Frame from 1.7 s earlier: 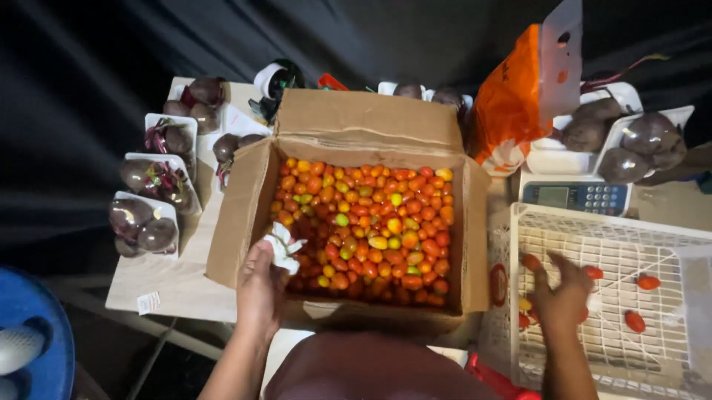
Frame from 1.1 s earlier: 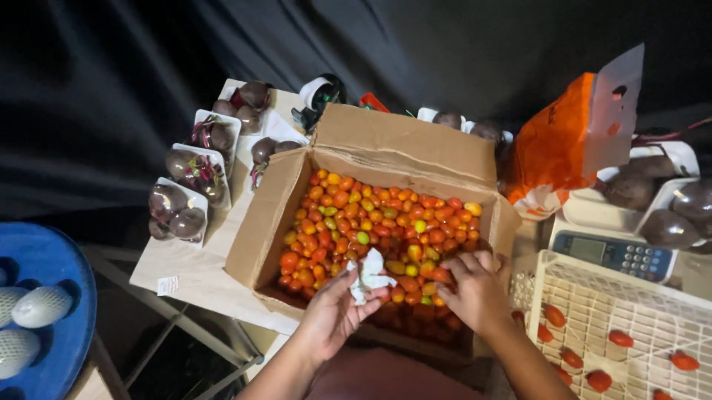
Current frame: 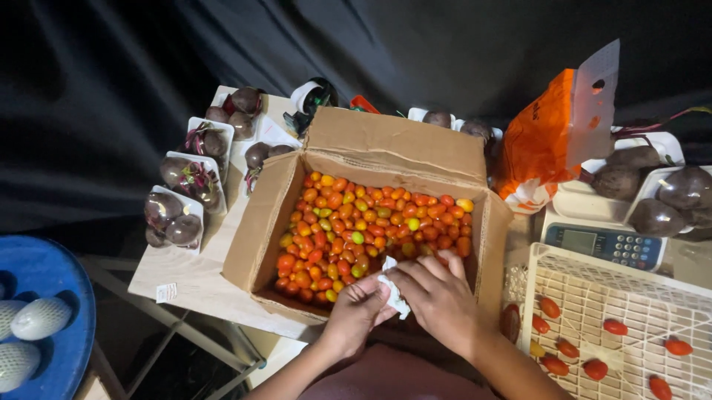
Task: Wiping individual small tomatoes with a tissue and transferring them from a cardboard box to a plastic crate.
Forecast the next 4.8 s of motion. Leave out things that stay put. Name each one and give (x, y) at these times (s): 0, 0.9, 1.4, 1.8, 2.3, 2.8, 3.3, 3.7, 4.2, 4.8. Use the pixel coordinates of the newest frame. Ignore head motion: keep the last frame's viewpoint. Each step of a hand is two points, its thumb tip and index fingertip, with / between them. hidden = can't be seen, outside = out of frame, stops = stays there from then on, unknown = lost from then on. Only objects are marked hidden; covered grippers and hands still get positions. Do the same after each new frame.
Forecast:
small crumpled white tissue: (394, 291) (390, 287) (388, 282) (387, 286) (388, 278) (397, 277) (394, 281) (395, 283) (402, 279) (398, 275)
red oval tomato: (407, 276) (401, 284) (408, 283) (413, 288) (418, 283) (411, 289) (415, 291) stops
left hand: (389, 286)/(397, 277) (384, 276)/(399, 276) (390, 278)/(399, 273) (396, 280)/(393, 281) (381, 264)/(406, 260) (394, 282)/(404, 274) (399, 283)/(404, 279) (403, 290)/(410, 277) (405, 276)/(413, 278) (410, 283)/(413, 273)
right hand: (403, 288)/(389, 273) (404, 294)/(396, 269) (405, 296)/(409, 274) (409, 297)/(412, 272) (416, 298)/(420, 266) (409, 297)/(407, 271) (413, 300)/(418, 280) (417, 304)/(419, 284) (415, 296)/(412, 274) (413, 297)/(414, 277)

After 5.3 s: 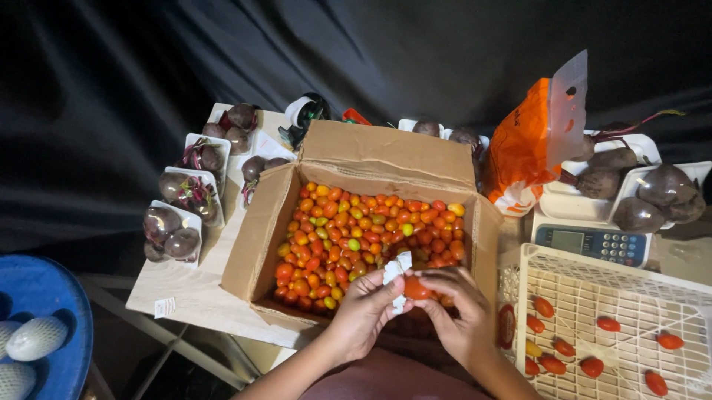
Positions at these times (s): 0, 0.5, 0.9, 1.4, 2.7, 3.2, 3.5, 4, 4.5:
red oval tomato: (417, 288) (421, 284) (415, 286) (407, 288) (558, 351) stops
orange oval tomato: hidden hidden hidden hidden hidden hidden hidden (443, 256) (423, 279)
left hand: (402, 280)/(412, 270) (401, 283)/(414, 277) (396, 273)/(402, 276) (405, 290)/(412, 288) unknown
right hand: (417, 300)/(420, 282) (421, 297)/(431, 286) (412, 298)/(417, 275) (406, 300)/(404, 280) (441, 268)/(434, 253) (450, 252)/(454, 244) (455, 258)/(453, 243) (441, 271)/(447, 243) (418, 296)/(424, 267)

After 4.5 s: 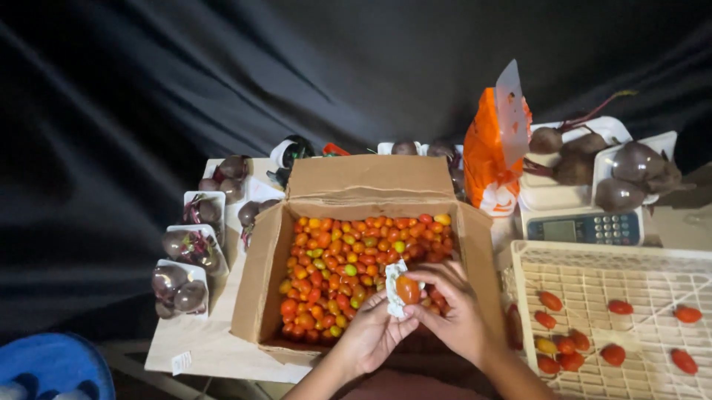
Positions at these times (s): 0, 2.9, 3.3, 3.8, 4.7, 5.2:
small crumpled white tissue: (395, 288) (362, 287) (375, 267) (376, 268) (379, 269) (385, 282)
large white tissue: hidden (622, 78) (410, 259) (395, 274) (405, 267) (411, 293)
orange oval tomato: (407, 289) (375, 285) (388, 266) hidden hidden (401, 278)
left hand: (405, 295)/(412, 286) (363, 288)/(379, 278) (377, 267)/(390, 265) (394, 285)/(402, 270) (401, 289)/(408, 267) (390, 288)/(383, 280)
right hand: (405, 306)/(406, 278) (709, 70)/outside (446, 258)/(441, 253) (402, 274)/(401, 272) (416, 266)/(415, 267) (411, 268)/(405, 257)

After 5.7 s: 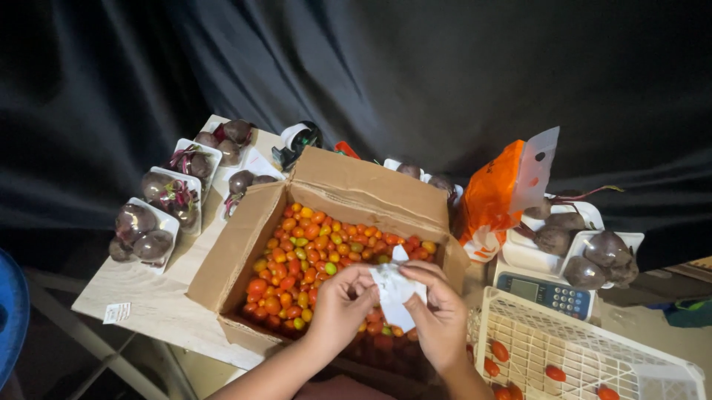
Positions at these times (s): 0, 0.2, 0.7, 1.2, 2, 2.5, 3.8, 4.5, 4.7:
large white tissue: (397, 292) (399, 281) (395, 282) (389, 283) (391, 307) (397, 305) (401, 300) (376, 334) (378, 348)
orange oval tomato: hidden hidden hidden hidden (399, 307) (403, 303) (387, 291) (391, 287) (472, 344)
left hand: (382, 289)/(382, 285) (389, 298)/(392, 271) (386, 287)/(384, 286) (382, 276)/(388, 277) (395, 300)/(390, 288) (407, 316)/(400, 288) (394, 302)/(390, 287) (390, 296)/(394, 279) (473, 360)/(472, 340)
right hand: (403, 290)/(402, 272) (405, 290)/(403, 279) (401, 294)/(399, 288) (394, 298)/(392, 292) (403, 294)/(408, 291) (412, 289)/(421, 287) (401, 300)/(404, 275) (391, 328)/(392, 312) (380, 346)/(380, 324)

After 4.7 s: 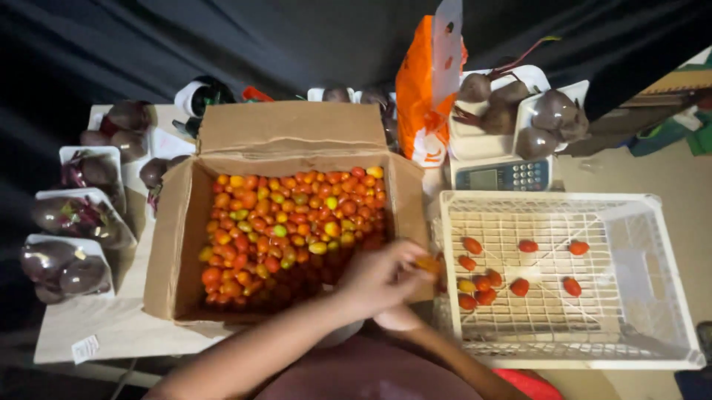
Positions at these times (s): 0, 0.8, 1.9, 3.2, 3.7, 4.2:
large white tissue: (346, 295) (375, 323) (343, 289) stops
orange oval tomato: (427, 264) hidden hidden hidden hidden (354, 281)
left hand: (431, 280)/(428, 260) (430, 239)/(439, 230) (344, 304)/(349, 291) (346, 304)/(347, 291) (342, 298)/(339, 284) (341, 284)/(350, 290)
right hand: (353, 289)/(349, 268) (389, 304)/(381, 286) (352, 290)/(337, 280) (352, 295)/(336, 285) (346, 300)/(335, 282) (362, 280)/(361, 259)

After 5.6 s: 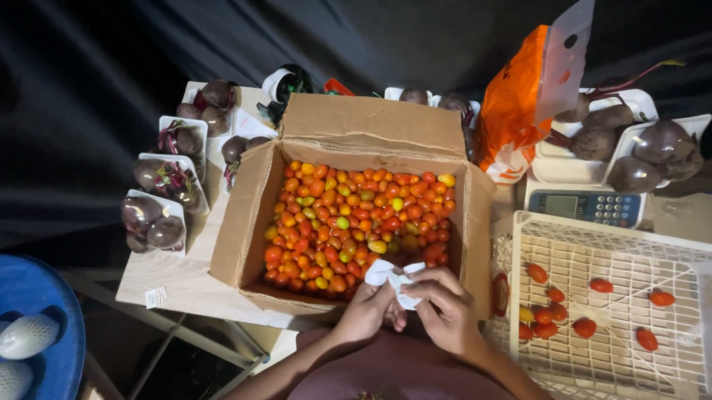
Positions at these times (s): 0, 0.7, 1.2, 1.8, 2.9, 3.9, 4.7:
large white tissue: (397, 282) (399, 285) (381, 284) (389, 279) (448, 300) (538, 270) (456, 251)
orange oval tomato: hidden hidden (378, 297) (390, 289) (467, 297) hidden (628, 292)
left hand: (396, 280)/(406, 287) (402, 292)/(403, 287) (381, 283)/(392, 297) (383, 274)/(398, 281) (449, 303)/(449, 292) (374, 248)/(376, 231) (447, 274)/(447, 260)
right hand: (413, 295)/(407, 289) (424, 288)/(405, 284) (406, 294)/(390, 287) (414, 288)/(405, 278) (467, 309)/(467, 285) (560, 276)/(560, 256) (479, 288)/(470, 267)

